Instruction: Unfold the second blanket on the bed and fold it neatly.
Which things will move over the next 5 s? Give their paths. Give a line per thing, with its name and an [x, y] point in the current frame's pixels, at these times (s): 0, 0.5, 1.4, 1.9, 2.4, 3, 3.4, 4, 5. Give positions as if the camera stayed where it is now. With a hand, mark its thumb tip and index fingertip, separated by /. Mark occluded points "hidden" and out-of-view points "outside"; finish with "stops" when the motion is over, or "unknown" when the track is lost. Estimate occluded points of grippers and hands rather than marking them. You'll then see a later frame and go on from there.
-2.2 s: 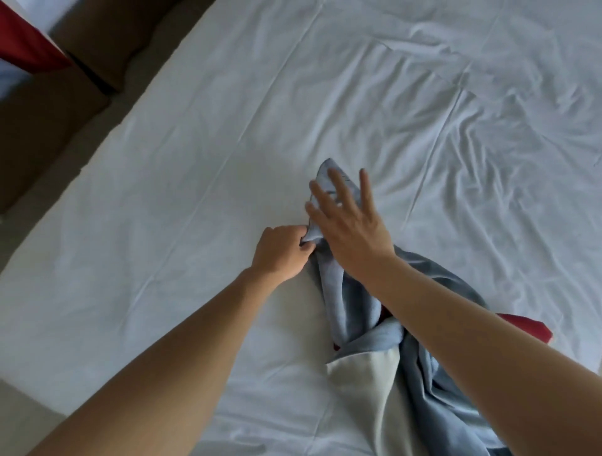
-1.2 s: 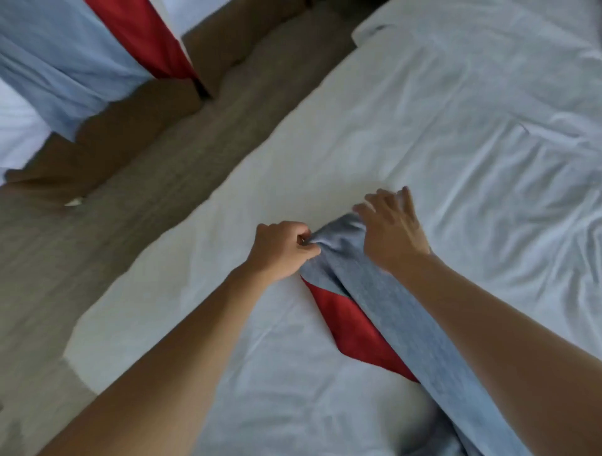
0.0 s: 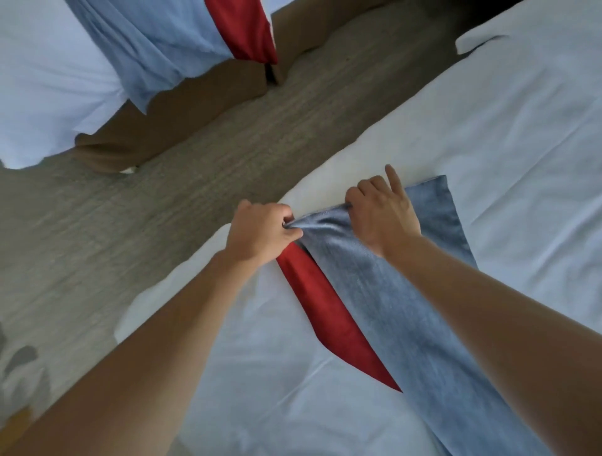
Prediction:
blue, red and grey blanket: [414, 334] [367, 294] [343, 291] [339, 297] [385, 355] outside outside outside outside
left hand: [294, 222]/[277, 227] [245, 226]/[243, 228] [201, 230]/[196, 237] [274, 188]/[276, 181] [424, 265]/[431, 259] outside/[530, 452] outside outside outside
right hand: [358, 204]/[355, 204] [266, 206]/[269, 204] [260, 197]/[258, 198] [317, 190]/[322, 180] [440, 289]/[446, 274] outside outside outside outside

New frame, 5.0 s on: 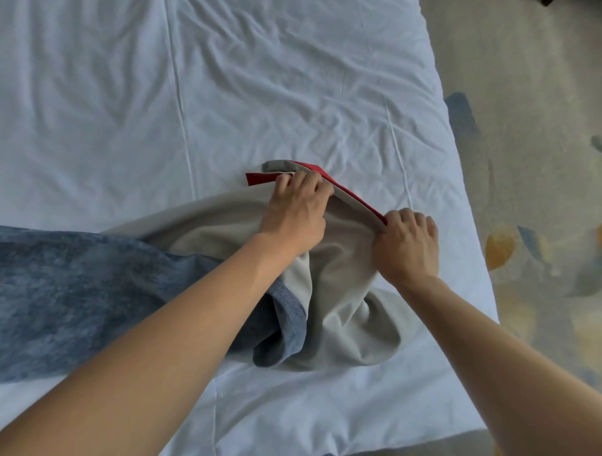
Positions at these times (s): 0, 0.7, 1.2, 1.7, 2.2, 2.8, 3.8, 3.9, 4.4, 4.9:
blue, red and grey blanket: [188, 273] [209, 264] [199, 256] [268, 251] [304, 296] [303, 303] [356, 281] [379, 285] [379, 264] [333, 200]
left hand: [313, 216]/[324, 193] [358, 209]/[366, 205] [348, 195]/[345, 192] [432, 221]/[428, 222] [434, 231]/[449, 223] [399, 237]/[397, 239] [466, 203]/[465, 198] [496, 229]/[485, 226] [452, 150]/[455, 152] [470, 205]/[461, 197]
right hand: [387, 237]/[388, 230] [437, 256]/[435, 253] [396, 231]/[395, 230] [475, 256]/[472, 254] [444, 278]/[449, 275] [417, 306]/[421, 317] [526, 240]/[522, 250] [527, 228]/[526, 236] [483, 219]/[483, 228] [475, 193]/[474, 199]

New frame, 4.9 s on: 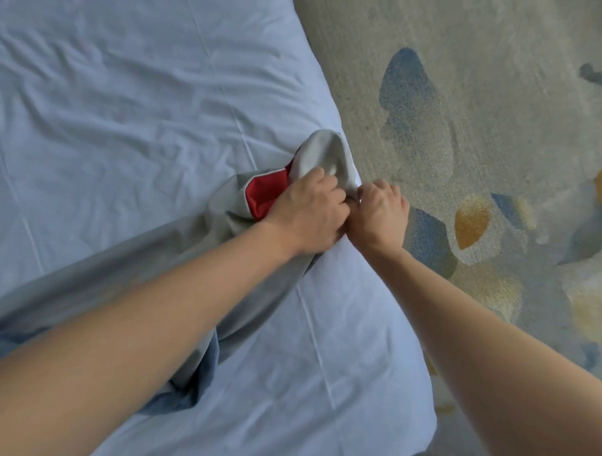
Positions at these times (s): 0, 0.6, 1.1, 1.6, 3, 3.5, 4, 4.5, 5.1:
blue, red and grey blanket: [160, 254] [231, 304] [179, 257] [185, 267] [228, 287] [235, 276] [225, 296] [178, 323] [59, 367]
left hand: [339, 224]/[329, 215] [345, 185]/[335, 189] [345, 221]/[328, 217] [358, 231]/[339, 240] [433, 278]/[426, 260] [405, 307]/[397, 302] [406, 312]/[406, 307] [345, 340]/[351, 336] [205, 376]/[191, 373]
right hand: [356, 202]/[360, 208] [323, 239]/[328, 242] [355, 233]/[356, 244] [371, 245]/[370, 250] [446, 293]/[451, 283] [398, 334]/[399, 328] [410, 342]/[416, 327] [376, 334]/[375, 329] [275, 361]/[265, 352]

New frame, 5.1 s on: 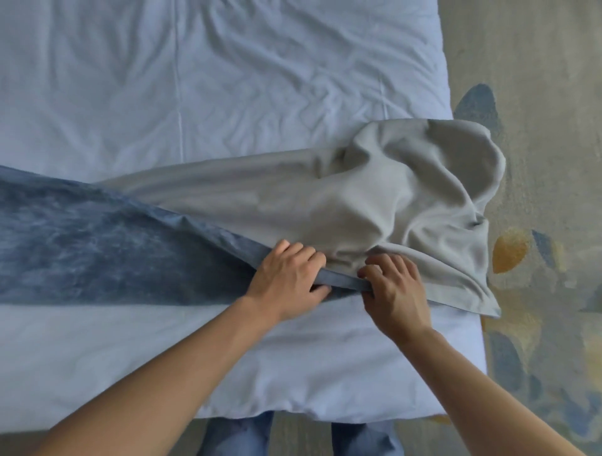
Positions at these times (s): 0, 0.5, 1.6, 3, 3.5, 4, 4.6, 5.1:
blue, red and grey blanket: [202, 235] [199, 197] [265, 145] [327, 105] [328, 102] [356, 85] [338, 93] [365, 116]
left hand: [322, 278]/[312, 272] [287, 172]/[286, 170] [300, 59]/[297, 54] [466, 155]/[464, 139] [451, 142]/[451, 145] [439, 104]/[445, 105] [460, 148]/[458, 149] [479, 210]/[474, 208]
right hand: [376, 286]/[371, 275] [412, 199]/[403, 186] [427, 72]/[424, 58] [487, 158]/[483, 151] [479, 161]/[475, 161] [491, 181]/[495, 178] [475, 172]/[477, 175] [520, 259]/[516, 259]

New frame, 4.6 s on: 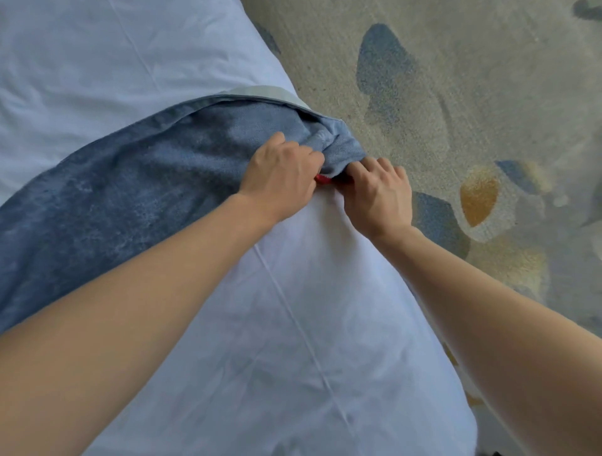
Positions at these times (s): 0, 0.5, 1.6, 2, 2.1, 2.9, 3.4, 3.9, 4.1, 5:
blue, red and grey blanket: [113, 202] [153, 218] [149, 238] [141, 265] [134, 266] [156, 268] [68, 321] [15, 342] [8, 344] outside
left hand: [312, 177]/[311, 177] [361, 248]/[355, 249] [373, 271]/[370, 271] [341, 260]/[343, 261] [339, 276]/[334, 269] [365, 318]/[370, 314] [283, 345]/[269, 336] [78, 385]/[72, 373] [72, 368]/[63, 367] [99, 399]/[84, 395]
right hand: [353, 185]/[357, 186] [445, 271]/[442, 270] [421, 278]/[421, 276] [373, 279]/[374, 270] [370, 270]/[371, 268] [402, 313]/[408, 315] [294, 346]/[295, 336] [172, 359]/[164, 344] [158, 345]/[146, 331] [119, 404]/[113, 407]

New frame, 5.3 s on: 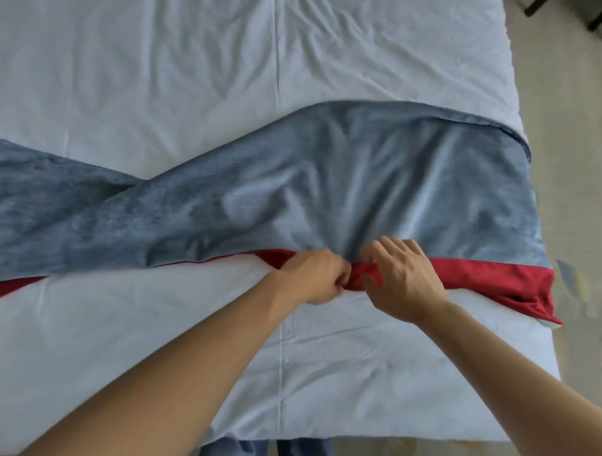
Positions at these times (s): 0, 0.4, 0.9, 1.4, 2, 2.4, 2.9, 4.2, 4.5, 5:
blue, red and grey blanket: [277, 202] [243, 206] [187, 217] [166, 204] [156, 192] [116, 199] [74, 201] [154, 193] [232, 199] [305, 201]
left hand: [339, 284]/[340, 282] [281, 258]/[281, 259] [122, 176]/[139, 165] [106, 136]/[109, 138] [100, 97]/[99, 100] [2, 112]/[29, 116] outside [62, 87]/[74, 86] [208, 99]/[208, 106] [273, 93]/[279, 97]
right hand: [373, 273]/[371, 261] [314, 248]/[310, 242] [191, 172]/[190, 169] [183, 150]/[188, 156] [158, 108]/[160, 109] [65, 97]/[80, 96] [18, 120]/[29, 124] [176, 104]/[179, 108] [291, 103]/[293, 115] [362, 102]/[362, 106]

